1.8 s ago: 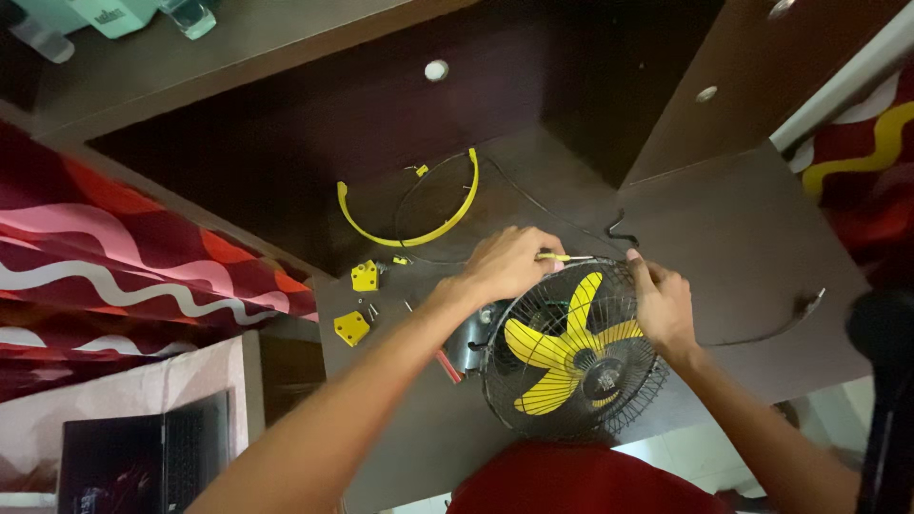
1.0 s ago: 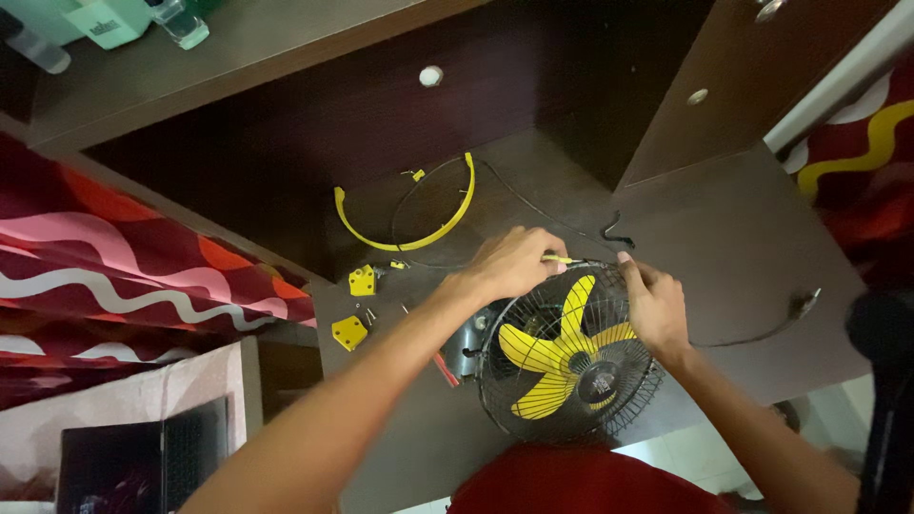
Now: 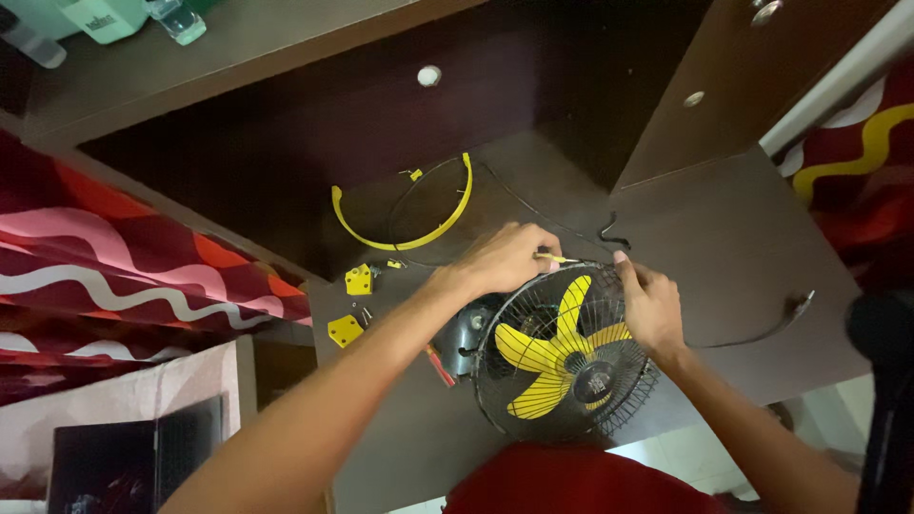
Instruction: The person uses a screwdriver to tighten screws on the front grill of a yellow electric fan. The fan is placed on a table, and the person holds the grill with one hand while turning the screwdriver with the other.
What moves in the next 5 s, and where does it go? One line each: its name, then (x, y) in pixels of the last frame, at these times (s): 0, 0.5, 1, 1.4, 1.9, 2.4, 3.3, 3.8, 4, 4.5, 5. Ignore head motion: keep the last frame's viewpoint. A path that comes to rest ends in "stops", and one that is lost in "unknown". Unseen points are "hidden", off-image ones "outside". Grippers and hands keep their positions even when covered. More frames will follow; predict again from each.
small yellow screwdriver: (554, 257) (565, 251) (563, 250) (550, 260) (550, 260) (556, 251) (555, 254) (555, 259) (562, 254) (569, 253) (571, 249)

